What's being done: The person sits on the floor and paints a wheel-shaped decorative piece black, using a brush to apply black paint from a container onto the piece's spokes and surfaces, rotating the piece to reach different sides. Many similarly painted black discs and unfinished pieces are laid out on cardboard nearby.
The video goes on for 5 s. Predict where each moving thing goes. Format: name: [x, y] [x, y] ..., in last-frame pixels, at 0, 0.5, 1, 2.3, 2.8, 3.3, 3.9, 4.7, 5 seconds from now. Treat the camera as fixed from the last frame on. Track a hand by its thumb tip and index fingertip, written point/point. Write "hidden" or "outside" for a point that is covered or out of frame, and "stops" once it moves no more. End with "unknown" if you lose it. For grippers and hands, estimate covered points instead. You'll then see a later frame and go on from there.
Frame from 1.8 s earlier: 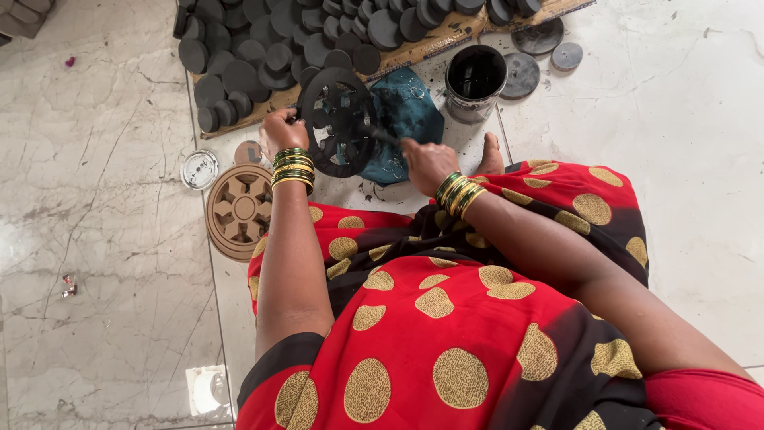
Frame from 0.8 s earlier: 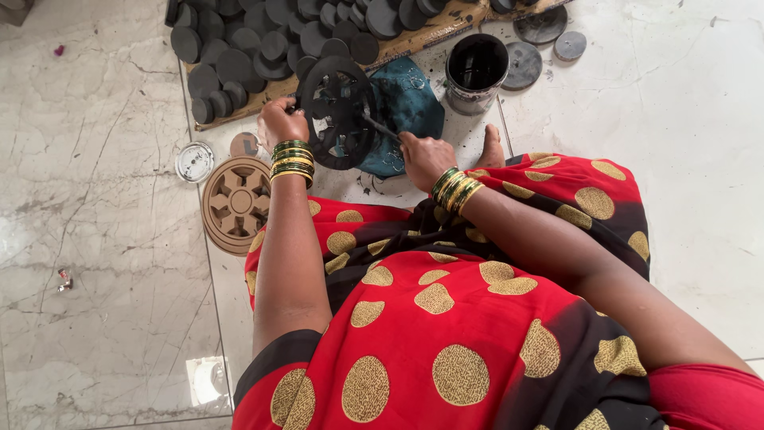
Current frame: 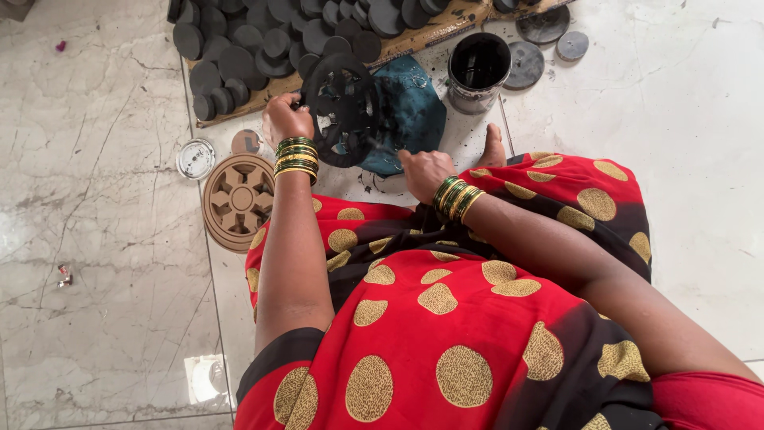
thin paintbrush: [387, 142] [375, 148] [371, 166] [378, 162] [370, 155] [370, 147] [360, 143] [370, 120] [357, 124]
right hand: [401, 164]/[403, 160] [401, 177]/[400, 164] [401, 181]/[399, 175] [406, 166]/[402, 161] [396, 162]/[392, 156] [398, 154]/[393, 148] [388, 154]/[383, 147] [400, 142]/[400, 134] [384, 144]/[380, 132]

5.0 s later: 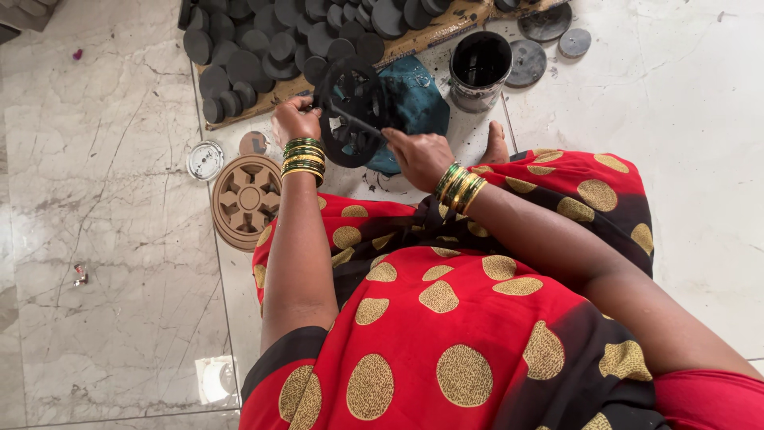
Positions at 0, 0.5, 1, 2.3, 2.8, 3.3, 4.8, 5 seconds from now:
black spoked decorative wheel: [352, 111] [352, 111] [354, 112] [375, 115] [381, 105] [380, 110] [385, 95] [385, 95]
thin paintbrush: [362, 124] [361, 115] [363, 110] [386, 63] [408, 61] [399, 74] [385, 101] [399, 53]
left hand: [318, 111]/[309, 100] [319, 106]/[311, 93] [317, 120]/[312, 95] [357, 119]/[329, 91] [383, 118]/[343, 81] [380, 123]/[350, 92] [385, 132]/[372, 129] [385, 131]/[372, 128]
right hand: [388, 144]/[384, 131] [390, 137]/[387, 124] [397, 136]/[392, 120] [427, 68]/[408, 52] [443, 70]/[429, 54] [444, 92]/[423, 65] [422, 130]/[412, 108] [430, 63]/[417, 41]

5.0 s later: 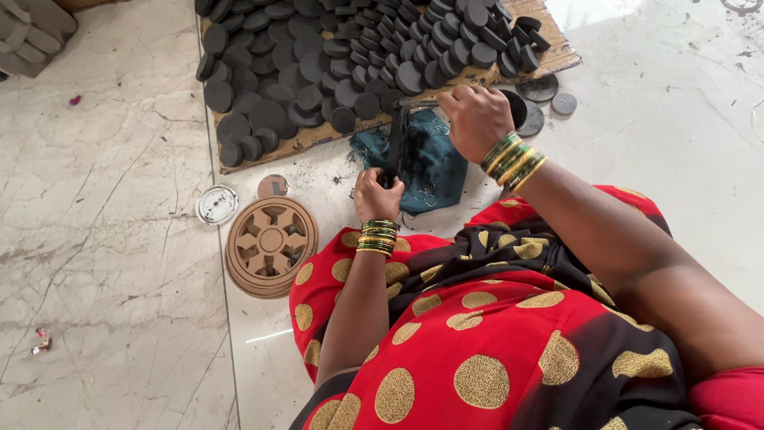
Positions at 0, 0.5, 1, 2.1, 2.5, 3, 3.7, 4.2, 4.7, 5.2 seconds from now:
black spoked decorative wheel: [395, 143] [396, 148] [397, 142] [394, 138] [389, 147] [385, 152] [382, 151] [380, 156] [378, 152] [371, 153]
thin paintbrush: [424, 104] [422, 113] [417, 155] [416, 151] [409, 159] [403, 160] [402, 172] [398, 172] [404, 205] [411, 193]
left hand: [395, 176]/[382, 173] [397, 178]/[384, 176] [398, 177]/[385, 173] [397, 176]/[384, 173] [373, 132]/[359, 128] [376, 136]/[363, 136] [371, 129]/[358, 130] [367, 131]/[355, 132] [354, 131]/[349, 132] [346, 136]/[338, 135]
right hand: [452, 112]/[440, 95] [455, 130]/[439, 112] [454, 181]/[441, 160] [457, 178]/[438, 156] [448, 184]/[434, 163] [438, 184]/[426, 164] [433, 200]/[426, 181] [430, 205]/[422, 186] [436, 224]/[427, 208] [434, 208]/[433, 200]

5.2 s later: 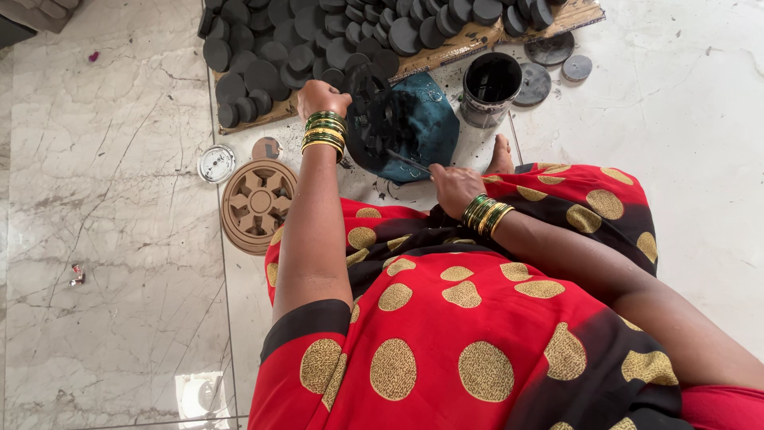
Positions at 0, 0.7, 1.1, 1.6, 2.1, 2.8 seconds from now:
thin paintbrush: [409, 161] [406, 173] [413, 164] [422, 150] [411, 157] [404, 151]
left hand: [346, 99]/[338, 97] [339, 105]/[331, 104] [340, 108]/[332, 106] [339, 112]/[331, 107] [330, 120]/[323, 116] [338, 117]/[330, 113]
right hand: [431, 179]/[432, 170] [424, 187]/[425, 185] [429, 177]/[430, 173] [438, 163]/[442, 164] [431, 173]/[432, 170] [424, 171]/[429, 164]

